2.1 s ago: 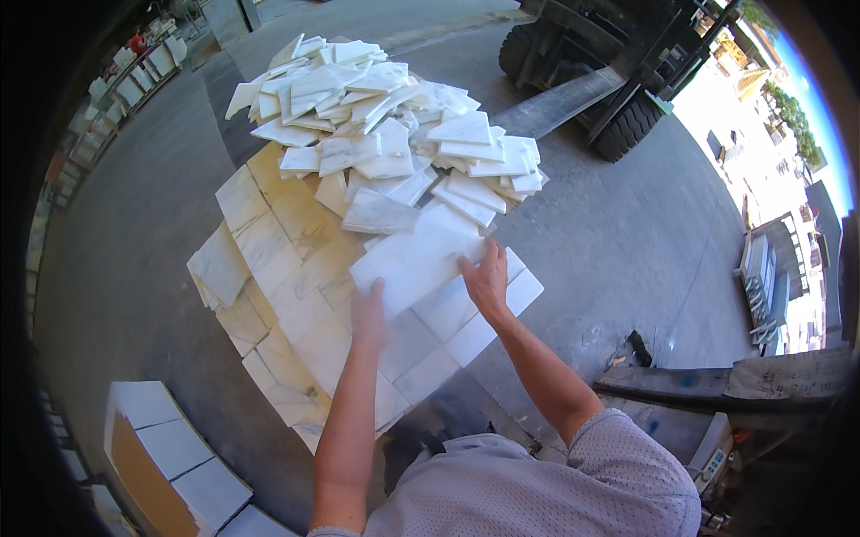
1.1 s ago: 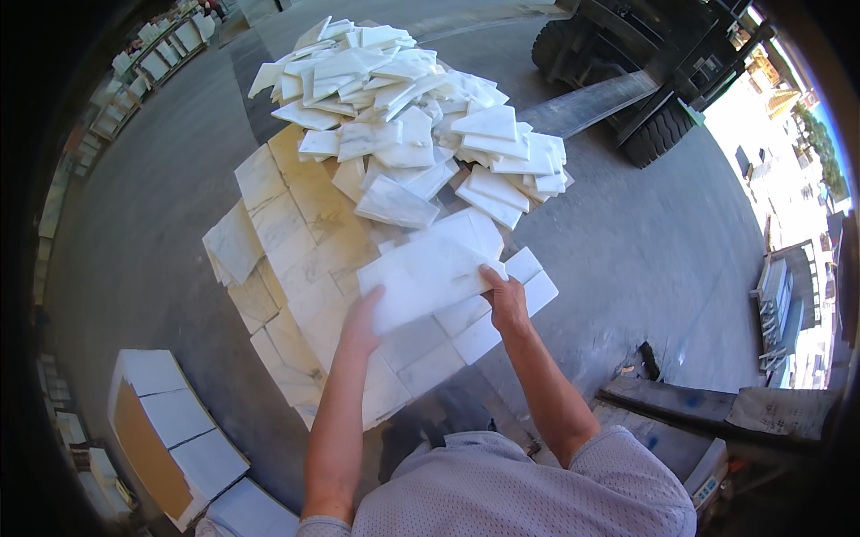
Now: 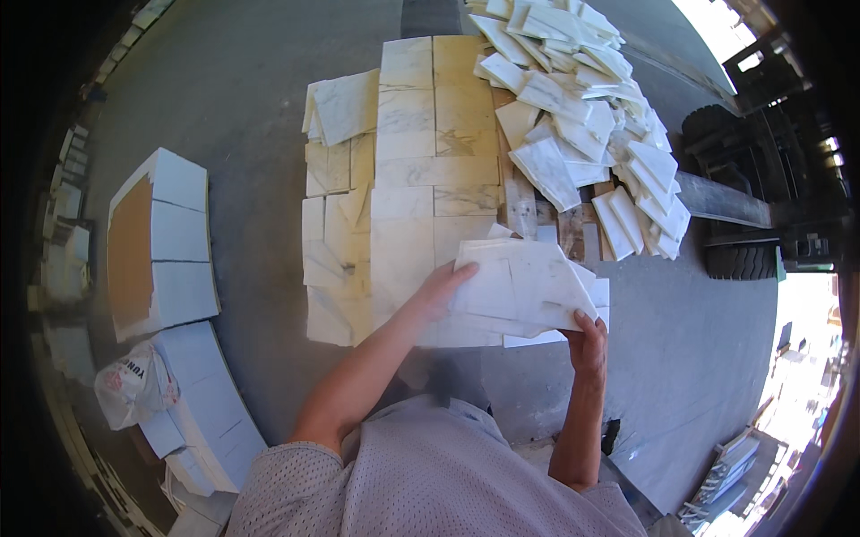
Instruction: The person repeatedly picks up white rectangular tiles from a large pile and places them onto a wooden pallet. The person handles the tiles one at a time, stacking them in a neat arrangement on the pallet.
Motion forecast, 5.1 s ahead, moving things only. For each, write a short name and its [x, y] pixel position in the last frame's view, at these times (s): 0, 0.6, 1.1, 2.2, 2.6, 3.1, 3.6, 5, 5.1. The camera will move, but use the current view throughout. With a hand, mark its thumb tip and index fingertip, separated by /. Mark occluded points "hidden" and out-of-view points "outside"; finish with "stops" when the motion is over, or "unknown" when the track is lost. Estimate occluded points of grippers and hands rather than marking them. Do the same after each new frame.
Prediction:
stack of white marble tiles: [521, 286] [406, 341] [302, 318] [291, 277] [254, 224] [240, 233] [245, 240] [330, 189] [332, 189]
white marble tile with dark mark: hidden hidden hidden hidden [321, 292] [331, 181] [337, 189] hidden hidden
left hand: [472, 266]/[479, 264] [375, 321]/[385, 314] [287, 287]/[304, 292] [262, 237]/[286, 233] [233, 212]/[248, 210] [223, 229]/[236, 226] [231, 232]/[246, 233] [323, 178]/[323, 180] [325, 181]/[324, 183]
right hand: [582, 313]/[567, 299] [454, 348]/[455, 344] [344, 360]/[348, 351] [318, 338]/[325, 335] [312, 314]/[319, 314] [323, 200]/[331, 203] [336, 210]/[343, 226] [320, 287]/[323, 289] [318, 289]/[320, 291]

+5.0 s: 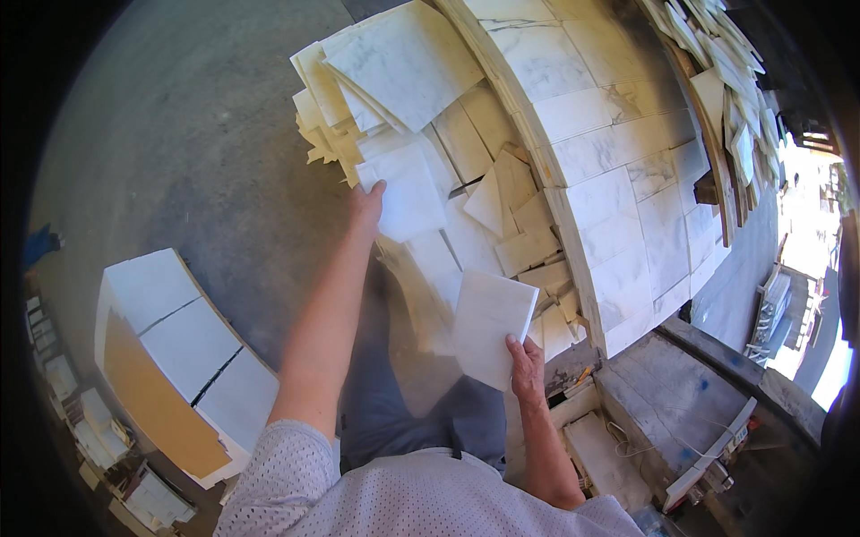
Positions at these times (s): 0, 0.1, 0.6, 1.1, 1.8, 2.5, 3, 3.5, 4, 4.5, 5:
stack of white marble tiles: [403, 192] [405, 191] [408, 167] stops
white marble tile with angled corner: [493, 328] [487, 328] [504, 326] [522, 346] [538, 348] [469, 270] [452, 242] [454, 244] stops
pointed marble shard: [486, 204] [486, 204] [486, 204] [486, 197] [473, 248] hidden hidden hidden hidden hidden hidden
left hand: [380, 181]/[372, 182] [385, 184]/[376, 186] [382, 165]/[374, 175] [494, 223]/[473, 190] [467, 274]/[451, 241] [390, 267]/[391, 267] [430, 249]/[399, 245] [446, 307]/[441, 320] [454, 320]/[449, 335] [436, 302]/[431, 308] [590, 184]/[582, 153]
right hand: [511, 337]/[502, 332] [506, 339]/[497, 336] [519, 337]/[509, 335] [530, 357]/[518, 356] [540, 360]/[529, 357] [485, 262]/[477, 263] [480, 280]/[491, 264] [487, 273]/[493, 258] [493, 301]/[494, 286] [516, 297]/[521, 289] [647, 290]/[659, 276]

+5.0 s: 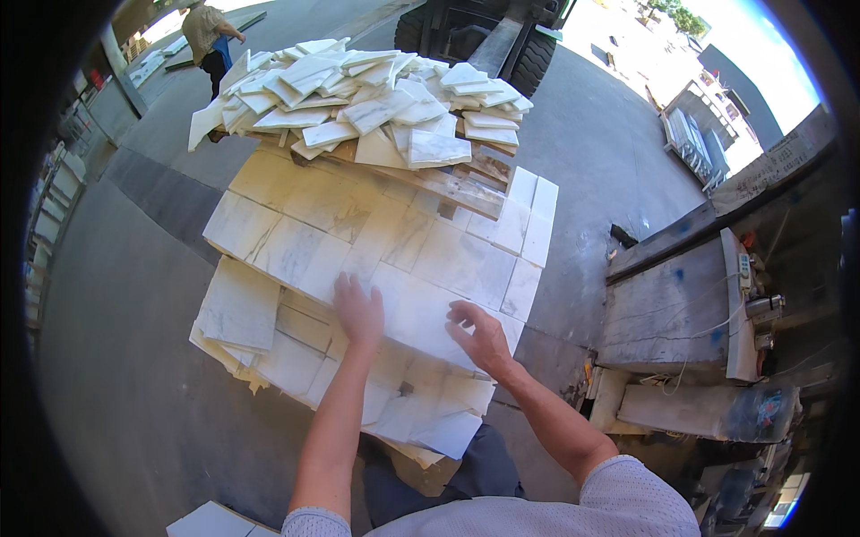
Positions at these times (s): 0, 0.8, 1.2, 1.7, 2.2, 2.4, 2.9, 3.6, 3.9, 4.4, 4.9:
small narrow marble tile: [490, 136] [430, 198] [318, 357] [319, 356] hidden hidden hidden hidden hidden hidden hidden
grey-veined marble tile: [378, 110] [378, 110] [378, 110] [378, 110] [378, 110] [378, 110] [380, 111] [346, 354] [317, 332] [294, 320] [294, 320]
left hand: [375, 293]/[355, 280] [393, 287]/[370, 274] [314, 367]/[289, 367] [318, 368]/[292, 367] [309, 372]/[285, 370] stops
right hand: [450, 325]/[452, 306] [440, 223]/[468, 196] [337, 367]/[361, 347] [331, 357]/[334, 342] [462, 203]/[468, 197] [460, 138]/[475, 137] [406, 95]/[419, 101] [381, 341]/[378, 342] [336, 334]/[337, 336] [362, 368]/[366, 372] [445, 185]/[451, 181]

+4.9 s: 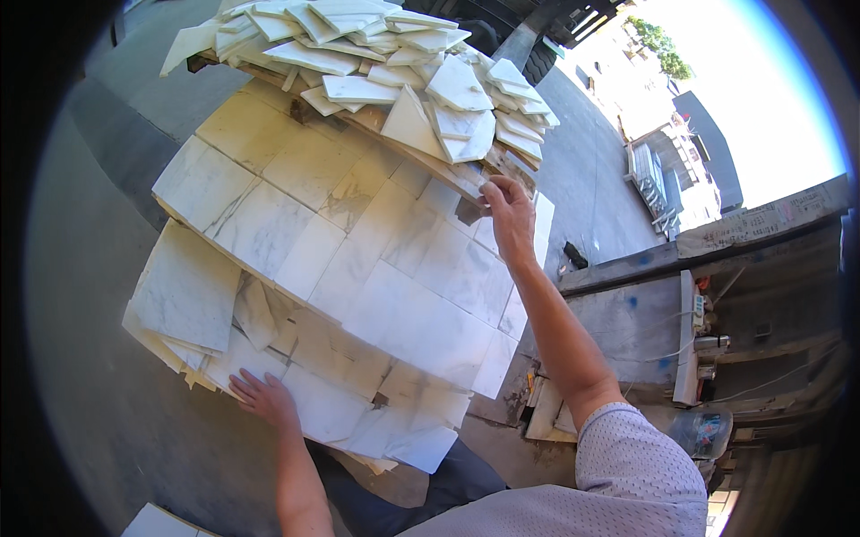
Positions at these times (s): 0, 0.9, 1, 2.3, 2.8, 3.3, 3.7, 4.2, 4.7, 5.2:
white trapezoid marble tile: [458, 86] [431, 125] [416, 167] [310, 337] stops
bunch of white marble offcuts: [461, 133] [461, 133] [461, 133] [461, 133] [461, 126] [459, 121] [491, 238] [409, 445] [390, 468] [383, 476]
right hand: [485, 189]/[484, 184] [453, 130]/[451, 134] [446, 173]/[437, 174] [470, 300]/[462, 293] [476, 120]/[487, 136] [465, 110]/[468, 115] [509, 233]/[497, 232] [430, 440]/[425, 418] [410, 446]/[406, 454] [432, 421]/[425, 432]

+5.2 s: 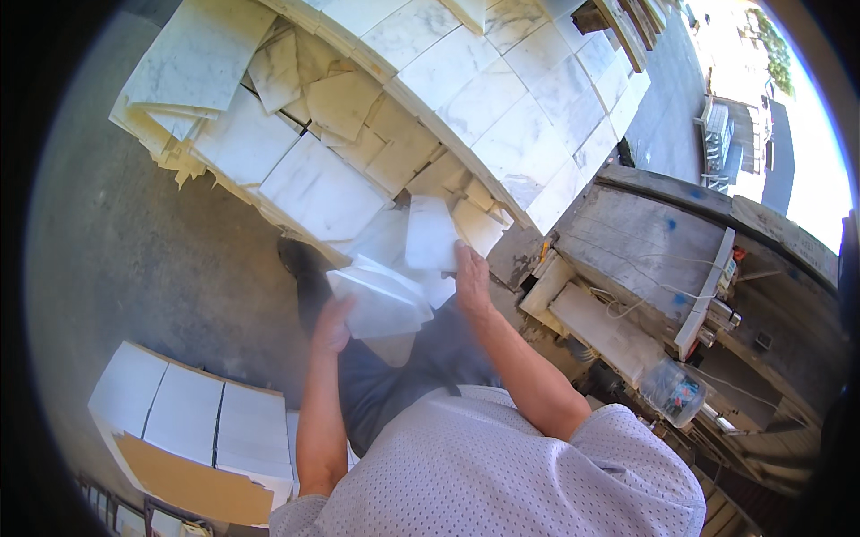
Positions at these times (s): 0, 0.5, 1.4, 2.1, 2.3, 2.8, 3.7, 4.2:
bunch of white marble offcuts: [380, 299] [353, 310] [370, 305] [333, 290] [315, 307] [304, 322] [296, 320] [317, 290]
small white marble offcut: [431, 234] [425, 187] [407, 166] stops
tapered white marble tile: hidden hidden hidden [374, 214] [334, 191] [242, 165] [262, 155] [262, 155]
left hand: [351, 298]/[357, 285] [323, 310]/[331, 298] [340, 304]/[350, 295] [302, 299]/[313, 281] [283, 315]/[293, 297] [282, 332]/[285, 313] [270, 326]/[280, 307] [285, 291]/[301, 279]
right hand: [459, 243]/[444, 256] [444, 197]/[437, 198] [400, 292]/[395, 303] [410, 228]/[399, 233] [374, 195]/[363, 199] [263, 189]/[269, 191] [274, 225]/[286, 232] [354, 240]/[341, 243]

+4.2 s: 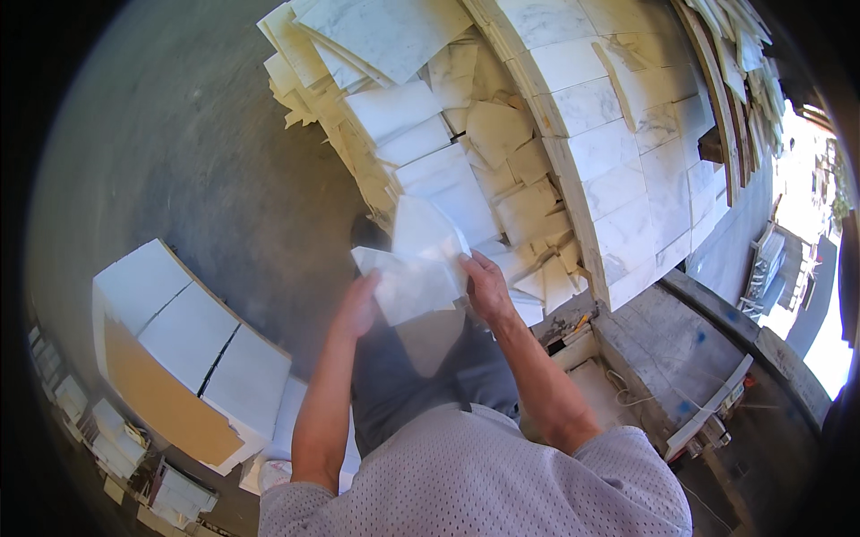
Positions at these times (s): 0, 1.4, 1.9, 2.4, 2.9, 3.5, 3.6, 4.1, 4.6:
bunch of white marble offcuts: [408, 283] [453, 282] [453, 242] [452, 231] hidden hidden hidden hidden hidden
angular white marble tile: [427, 231] [416, 153] stops
triangular white marble tile: [622, 83] [622, 83] [622, 83] [622, 83] [622, 83] [612, 78] [613, 84] [544, 224] [532, 259]
left hand: [375, 272]/[390, 266] [415, 251]/[422, 257] [424, 236]/[416, 228] [416, 239]/[405, 224] [436, 164]/[411, 143] [439, 171]/[415, 149] [440, 172]/[413, 151] [446, 169]/[420, 148] [447, 167]/[420, 147]
right hand: [465, 255]/[448, 252] [476, 297]/[467, 286] [466, 256]/[466, 255] [525, 313]/[518, 313] [701, 217]/[688, 202] [608, 107]/[630, 86] [609, 115]/[628, 96] [550, 242]/[552, 242] [540, 269]/[533, 268]

